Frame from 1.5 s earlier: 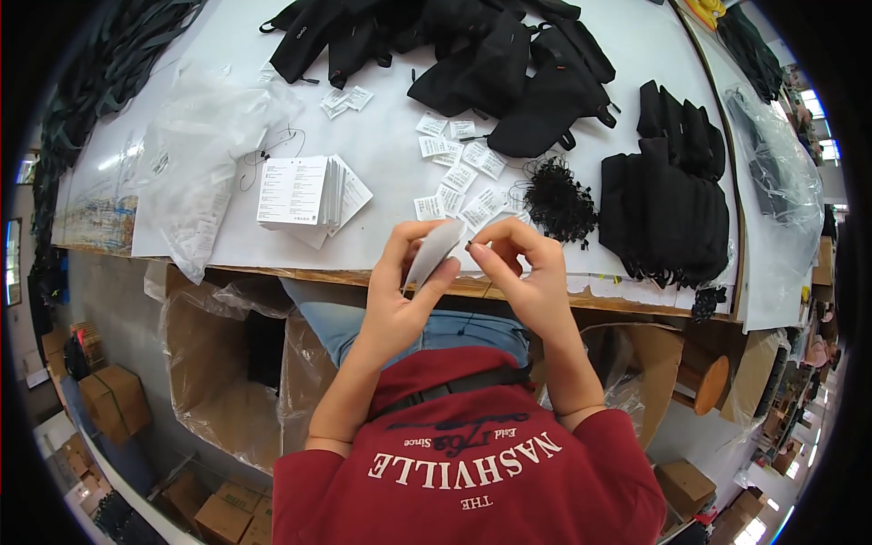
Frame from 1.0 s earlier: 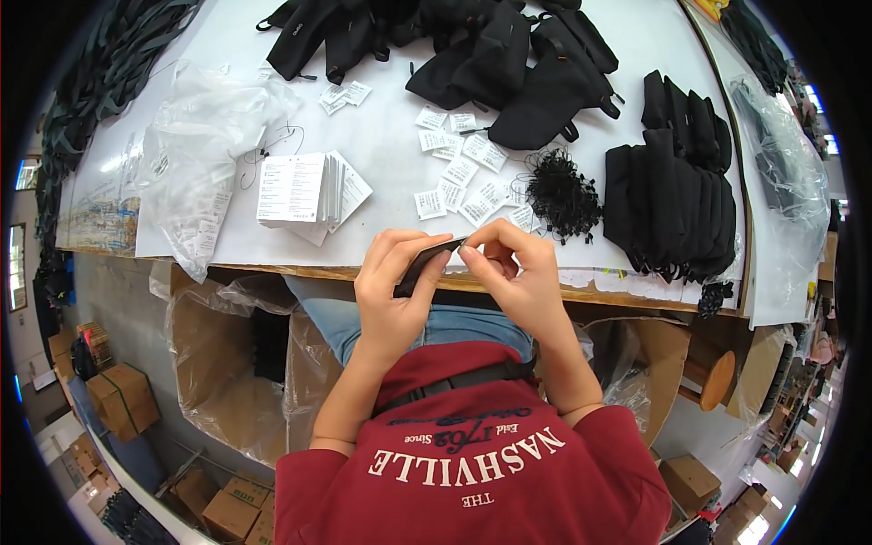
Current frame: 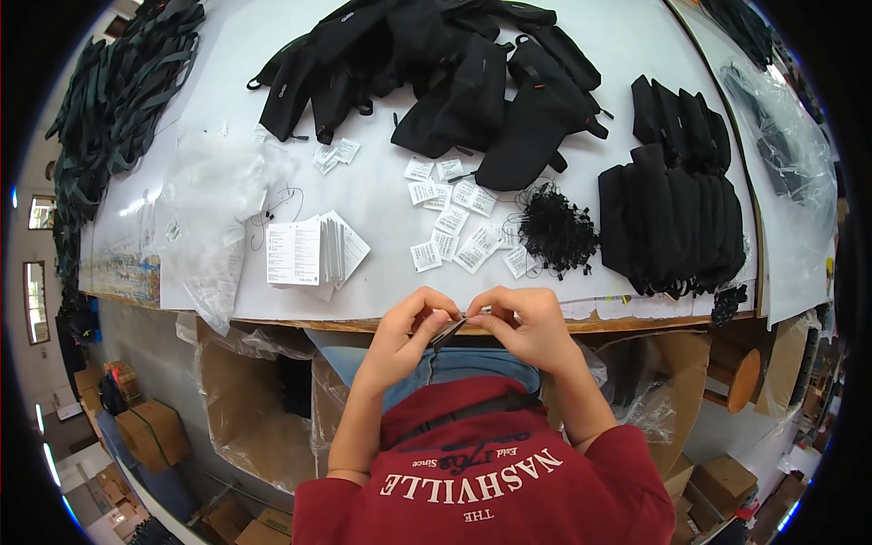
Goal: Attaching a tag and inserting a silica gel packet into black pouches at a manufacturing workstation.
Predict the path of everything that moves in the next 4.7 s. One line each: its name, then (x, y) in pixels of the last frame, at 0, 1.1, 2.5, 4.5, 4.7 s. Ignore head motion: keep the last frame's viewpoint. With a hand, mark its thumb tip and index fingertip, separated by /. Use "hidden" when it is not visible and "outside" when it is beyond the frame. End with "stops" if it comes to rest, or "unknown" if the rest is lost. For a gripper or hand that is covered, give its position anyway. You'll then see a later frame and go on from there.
paper hang tag: (447, 330) (494, 293) hidden (452, 313) (446, 318)
black zippered pouch: (428, 123) (421, 120) (404, 252) (403, 275) (403, 275)
black zippered pouch: (477, 93) (465, 66) (437, 222) stops
black tag string: (466, 316) (517, 279) (419, 320) (433, 349) (432, 349)
left hand: (447, 316)/(455, 312) (464, 113)/(436, 93) (404, 320)/(400, 311) (435, 358)/(431, 353) (434, 359)/(429, 354)
right hand: (473, 321)/(473, 310) (514, 294)/(514, 295) (431, 325)/(434, 320) (442, 345)/(443, 332) (437, 347)/(441, 337)

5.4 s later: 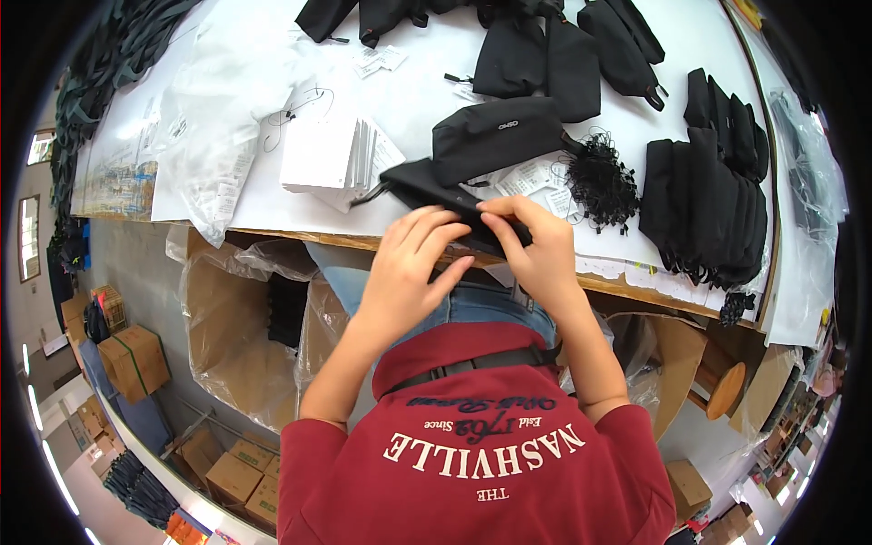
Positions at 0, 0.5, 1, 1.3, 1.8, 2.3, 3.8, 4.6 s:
paper hang tag: hidden hidden hidden (504, 289) (496, 286) (489, 284) (566, 182) hidden
black zippered pouch: (450, 202) (444, 235) (448, 242) (454, 241) (448, 240) (451, 234) (468, 234) (462, 233)
white silica gel packet: (525, 181) (525, 181) (525, 181) (523, 181) (467, 248) (475, 235) (494, 236) hidden
left hand: (466, 265)/(464, 237) (427, 268)/(438, 251) (431, 272)/(435, 261) (437, 274)/(435, 265) (429, 279)/(431, 266) (428, 276)/(426, 262) (452, 266)/(456, 248) (462, 256)/(467, 241)
right hand: (488, 218)/(490, 212) (481, 250)/(483, 243) (495, 228)/(494, 223) (523, 191)/(533, 180) (490, 259)/(509, 229) (490, 291)/(491, 259) (555, 202)/(573, 222) (501, 246)/(510, 230)

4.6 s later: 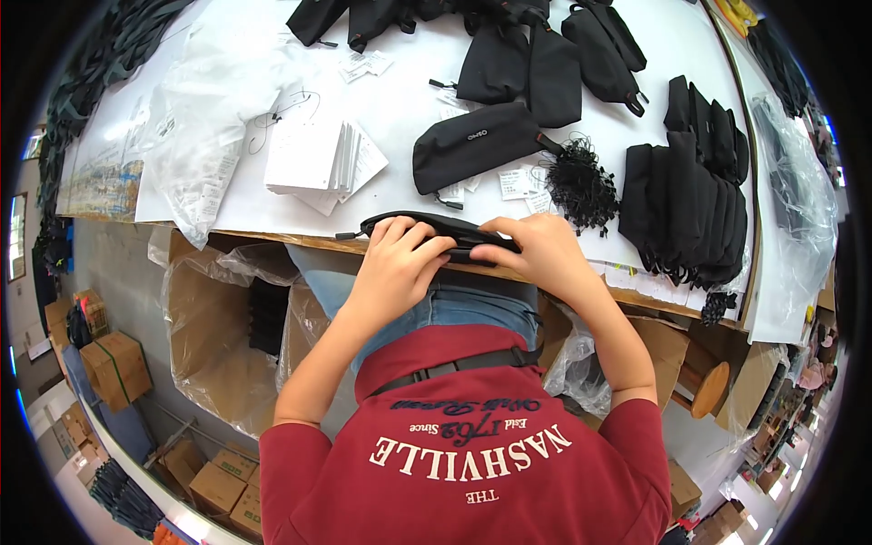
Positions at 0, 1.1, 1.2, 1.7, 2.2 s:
black zippered pouch: (443, 236) (456, 264) (451, 263) (403, 219) (411, 221)
left hand: (442, 259)/(447, 244) (461, 257)/(463, 237) (455, 248)/(458, 232) (382, 186)/(404, 200) (391, 193)/(416, 199)
right hand: (481, 249)/(490, 233) (498, 199)/(507, 194) (491, 211)/(499, 207) (443, 307)/(450, 302) (444, 290)/(451, 279)

